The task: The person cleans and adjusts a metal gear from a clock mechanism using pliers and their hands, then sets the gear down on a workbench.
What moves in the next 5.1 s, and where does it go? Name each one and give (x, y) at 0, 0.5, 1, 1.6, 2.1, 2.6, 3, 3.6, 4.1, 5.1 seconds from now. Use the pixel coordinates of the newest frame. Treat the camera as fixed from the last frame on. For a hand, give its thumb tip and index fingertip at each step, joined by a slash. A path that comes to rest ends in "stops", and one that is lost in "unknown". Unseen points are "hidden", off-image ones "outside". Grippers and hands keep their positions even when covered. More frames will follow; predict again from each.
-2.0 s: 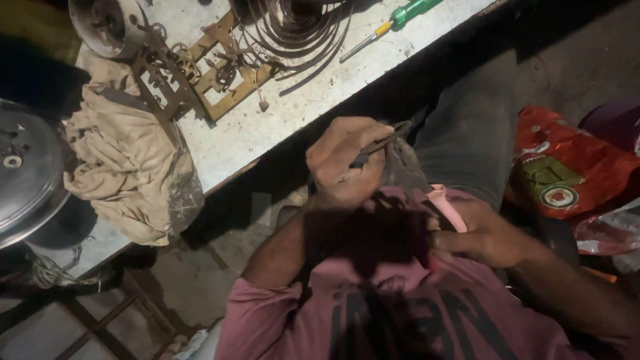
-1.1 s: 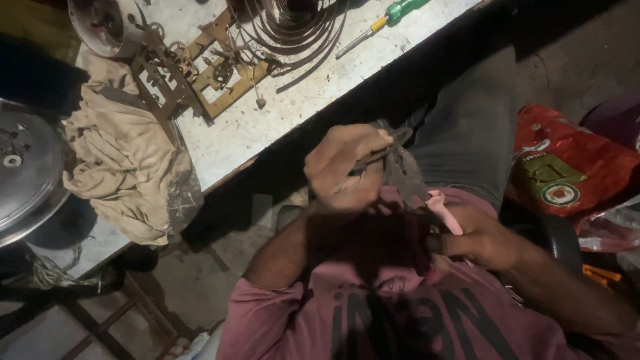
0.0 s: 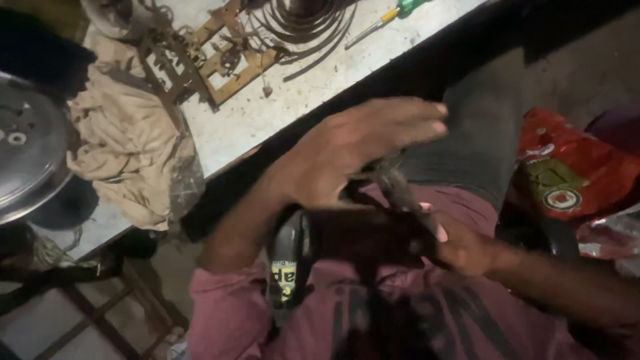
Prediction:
spoked metal clock gear: (378, 166) (365, 142) (351, 135) (370, 135) (372, 135) (374, 134) (373, 135) (369, 136) (375, 139) (382, 140)
pink-handled pliers: (410, 208) (415, 188) (408, 190) (410, 176) (408, 174) (411, 171) (412, 172) (416, 174) stops
left hand: (395, 211)/(413, 123) (352, 146)/(396, 146) (321, 116)/(377, 103) (365, 133)/(383, 92) (372, 138)/(371, 105) (371, 137)/(369, 109) (369, 137)/(366, 111) (366, 137)/(362, 115) (369, 139)/(368, 120) (378, 140)/(376, 128)
right hand: (422, 244)/(410, 247) (423, 233)/(406, 209) (412, 232)/(403, 223) (410, 212)/(402, 206) (407, 208)/(401, 199) (410, 205)/(402, 188) (410, 203)/(405, 186) (410, 210)/(407, 196) (413, 212)/(400, 202) (414, 211)/(404, 193)

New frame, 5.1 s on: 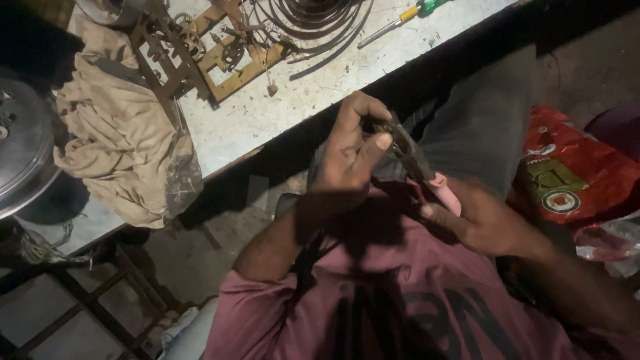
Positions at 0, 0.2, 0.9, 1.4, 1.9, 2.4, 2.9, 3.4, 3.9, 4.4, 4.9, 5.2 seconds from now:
spoked metal clock gear: (394, 137) (388, 131) (377, 123) (386, 128) (388, 124) (393, 124) (403, 118) (393, 128) (394, 123) (392, 128) (395, 135) (401, 139)
pink-handled pliers: (426, 175) (429, 173) (454, 166) (437, 163) (431, 160) (422, 157) (426, 152) (428, 168) (425, 163) (439, 168) (444, 169) (444, 169)
left hand: (391, 136)/(387, 124) (389, 135)/(383, 111) (378, 124)/(368, 113) (390, 133)/(384, 124) (392, 133)/(389, 131) (383, 142)/(380, 136) (396, 137)/(395, 123) (375, 143)/(382, 135) (379, 134)/(384, 121) (379, 139)/(379, 142) (381, 132)/(393, 139) (383, 139)/(398, 142)
right hand: (421, 209)/(410, 190) (423, 205)/(412, 190) (447, 191)/(446, 146) (431, 189)/(429, 150) (417, 190)/(412, 161) (405, 177)/(413, 161) (411, 160)/(418, 144) (415, 196)/(419, 173) (416, 192)/(420, 167) (436, 193)/(434, 162) (442, 191)/(444, 146) (435, 188)/(436, 143)

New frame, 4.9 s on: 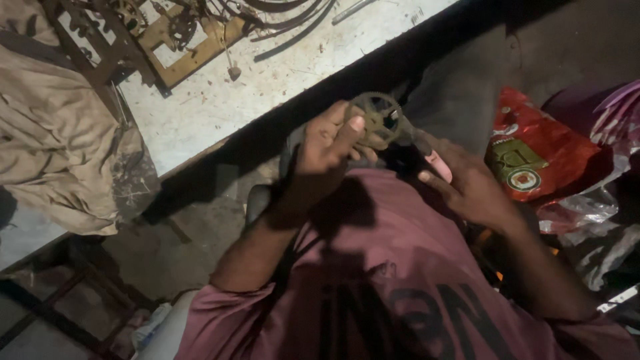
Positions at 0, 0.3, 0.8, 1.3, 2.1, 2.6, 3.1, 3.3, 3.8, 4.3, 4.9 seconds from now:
spoked metal clock gear: (375, 119) (381, 123) (384, 129) (366, 103) (385, 112) (400, 117) (376, 143) (362, 122) (365, 123) stops
pink-handled pliers: (423, 153) (422, 153) (421, 148) (418, 152) (431, 152) (432, 152) (422, 160) (423, 157) (415, 155) (412, 150) (407, 155)
left hand: (360, 116)/(372, 123) (362, 124)/(377, 126) (371, 129)/(382, 137) (355, 109)/(373, 117) (368, 135)/(374, 109) (380, 149)/(391, 124) (379, 138)/(385, 133) (362, 123)/(368, 119) (365, 135)/(351, 124) (369, 129)/(369, 120) (357, 135)/(367, 120)
right hand: (420, 175)/(422, 129) (413, 173)/(415, 125) (415, 162)/(418, 112) (423, 174)/(420, 128) (425, 175)/(435, 129) (421, 170)/(427, 128) (428, 173)/(426, 124) (427, 178)/(426, 129) (411, 180)/(416, 134) (408, 174)/(414, 129) (401, 179)/(406, 134)

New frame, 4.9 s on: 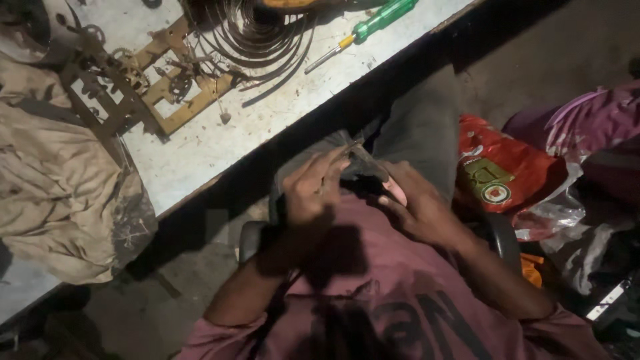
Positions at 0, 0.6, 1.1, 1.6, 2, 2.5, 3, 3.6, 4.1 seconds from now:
spoked metal clock gear: (345, 151) (342, 145) (341, 145) (341, 141) (339, 137) (342, 135) (333, 132) (335, 129) (327, 128)
pink-handled pliers: (383, 178) (379, 173) (373, 173) (373, 166) (374, 163) (378, 160) (361, 154) (370, 153) (356, 141)
left hand: (337, 162)/(344, 149) (335, 154)/(342, 145) (332, 153)/(334, 145) (339, 152)/(334, 141) (337, 143)/(333, 133) (343, 148)/(343, 142) (328, 139)/(326, 135) (329, 138)/(334, 132) (325, 132)/(326, 122)
right hand: (380, 200)/(380, 159) (372, 198)/(370, 168) (372, 200)/(368, 167) (361, 179)/(364, 164) (367, 176)/(369, 161) (370, 178)/(375, 162) (363, 159)/(365, 147) (366, 176)/(371, 158) (361, 151)/(362, 137)

